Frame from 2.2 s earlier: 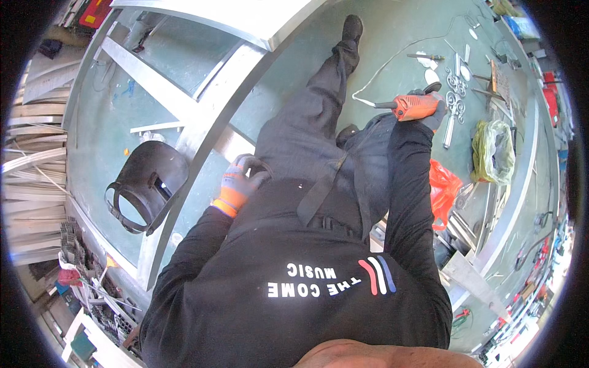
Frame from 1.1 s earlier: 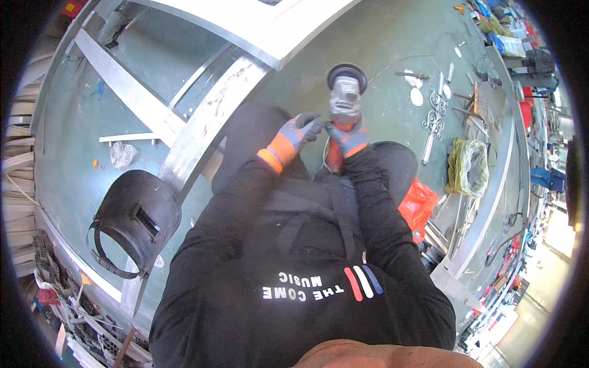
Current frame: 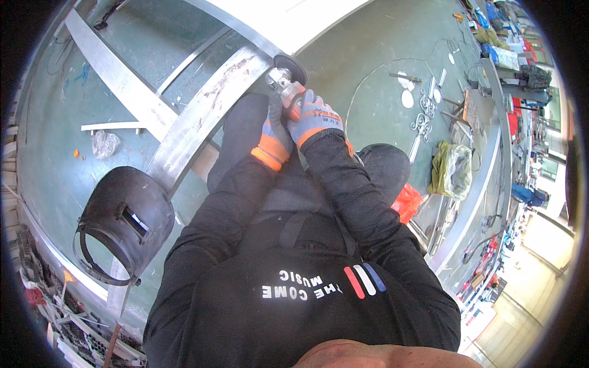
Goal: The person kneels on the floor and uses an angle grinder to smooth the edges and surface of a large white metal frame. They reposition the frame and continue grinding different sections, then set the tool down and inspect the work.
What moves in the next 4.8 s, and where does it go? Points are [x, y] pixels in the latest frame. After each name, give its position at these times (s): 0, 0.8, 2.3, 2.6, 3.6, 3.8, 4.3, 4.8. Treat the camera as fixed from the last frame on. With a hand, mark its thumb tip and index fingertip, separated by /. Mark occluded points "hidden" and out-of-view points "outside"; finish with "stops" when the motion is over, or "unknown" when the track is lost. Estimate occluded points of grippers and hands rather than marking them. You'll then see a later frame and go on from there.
orange and silver angle grinder: [296, 97] [292, 95] [296, 107] [294, 99] [291, 102] [288, 98] [280, 103] [279, 101]
left hand: [270, 96]/[298, 90] [275, 97]/[294, 88] [281, 96]/[303, 92] [292, 96]/[299, 86] [289, 126]/[299, 117] [290, 122]/[297, 109] [287, 124]/[274, 114] [288, 125]/[269, 112]
right hand: [290, 121]/[309, 98] [290, 114]/[306, 94] [296, 122]/[308, 101] [293, 116]/[305, 94] [275, 108]/[271, 97] [273, 102]/[273, 92] [276, 106]/[273, 100] [274, 103]/[270, 96]

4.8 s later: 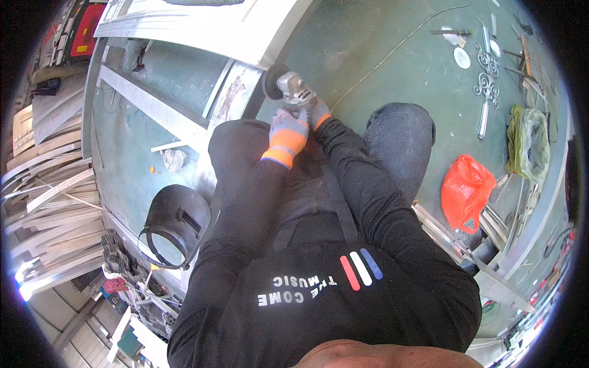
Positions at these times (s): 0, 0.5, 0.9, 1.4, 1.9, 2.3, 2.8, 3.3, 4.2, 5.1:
orange and silver angle grinder: [297, 98] [298, 99] [296, 96] [301, 95] [299, 99] [295, 93] [305, 92] [328, 49] [299, 44] [300, 44]
left hand: [309, 120]/[289, 112] [311, 115]/[290, 113] [292, 123]/[294, 106] [313, 116]/[300, 110] [307, 115]/[291, 116] [312, 120]/[291, 111] [311, 110]/[294, 107] [316, 84]/[318, 73] [290, 51]/[317, 46] [290, 50]/[319, 46]
right hand: [294, 101]/[291, 94] [305, 96]/[295, 94] [298, 95]/[289, 94] [300, 102]/[299, 95] [297, 105]/[294, 99] [292, 97]/[290, 92] [293, 102]/[295, 89] [309, 58]/[328, 47] [298, 60]/[310, 46] [298, 63]/[314, 43]

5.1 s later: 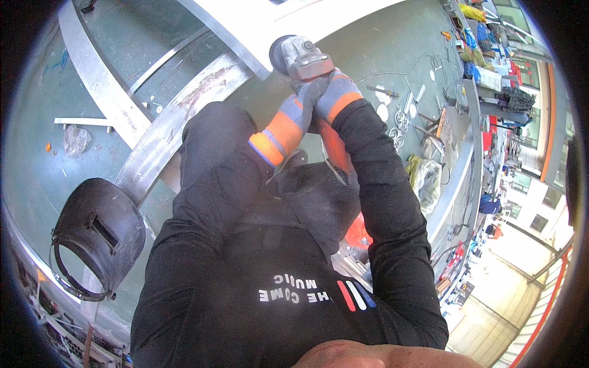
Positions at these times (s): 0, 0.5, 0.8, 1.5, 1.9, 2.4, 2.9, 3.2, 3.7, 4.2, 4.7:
orange and silver angle grinder: [315, 75] [312, 73] [313, 74] [310, 68] [310, 65] [307, 64] [306, 70] [308, 78] [311, 78] [312, 79] [315, 78]
left hand: [316, 80]/[323, 83] [313, 79]/[323, 83] [316, 79]/[325, 81] [310, 75]/[321, 77] [309, 76]/[319, 75] [305, 73]/[315, 74] [305, 82]/[315, 80] [310, 89]/[317, 83] [311, 87]/[320, 86] [315, 93]/[323, 86] [312, 89]/[322, 87]
right hand: [306, 90]/[320, 78] [306, 87]/[322, 79] [307, 87]/[324, 79] [307, 81]/[321, 75] [306, 76]/[320, 70] [307, 78]/[322, 70] [305, 86]/[318, 76] [308, 90]/[319, 80] stops

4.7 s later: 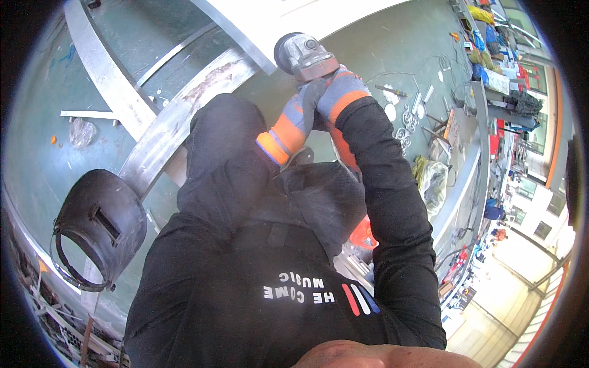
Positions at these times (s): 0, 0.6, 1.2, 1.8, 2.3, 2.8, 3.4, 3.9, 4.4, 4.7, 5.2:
orange and silver angle grinder: [318, 73] [319, 74] [315, 71] [312, 66] [311, 62] [309, 62] [308, 56] [303, 59] [310, 69] stops
left hand: [314, 83]/[325, 81] [320, 86]/[332, 86] [315, 78]/[329, 80] [316, 77]/[327, 76] [310, 70]/[326, 73] [308, 69]/[321, 69] [311, 68]/[318, 64] [309, 74]/[321, 72] [310, 77]/[324, 79] [311, 79]/[321, 79] [318, 81]/[329, 82]
right hand: [312, 87]/[327, 77] [318, 89]/[331, 78] [318, 88]/[331, 76] [315, 80]/[328, 72] [313, 75]/[325, 68] [314, 73]/[324, 68] [311, 70]/[323, 66] [304, 78]/[320, 67] [306, 87]/[320, 74] [309, 88]/[322, 77] [312, 87]/[325, 77]

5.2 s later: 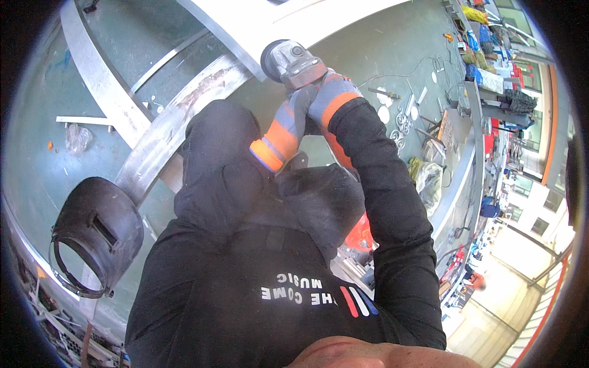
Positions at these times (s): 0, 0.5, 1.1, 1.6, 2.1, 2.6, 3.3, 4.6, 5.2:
orange and silver angle grinder: [306, 77] [308, 76] [308, 78] [310, 80] [309, 73] [305, 68] [305, 64] [305, 75] [304, 77]
left hand: [312, 87]/[324, 88] [313, 89]/[326, 87] [310, 86]/[323, 86] [312, 93]/[323, 90] [310, 87]/[319, 83] [304, 76]/[318, 77] [312, 80]/[319, 73] [308, 91]/[319, 85] [312, 92]/[321, 86]

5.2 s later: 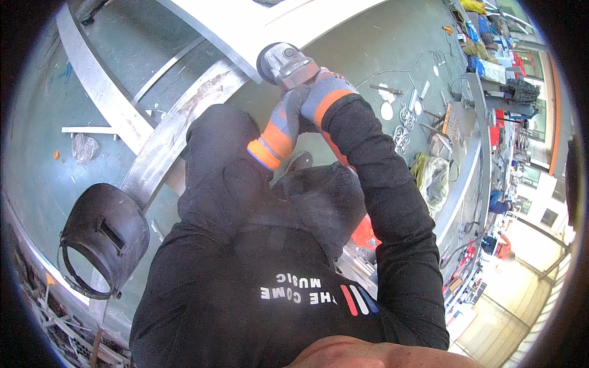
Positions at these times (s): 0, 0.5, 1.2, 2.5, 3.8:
orange and silver angle grinder: [300, 77] [301, 76] [300, 62] [303, 67] [306, 73]

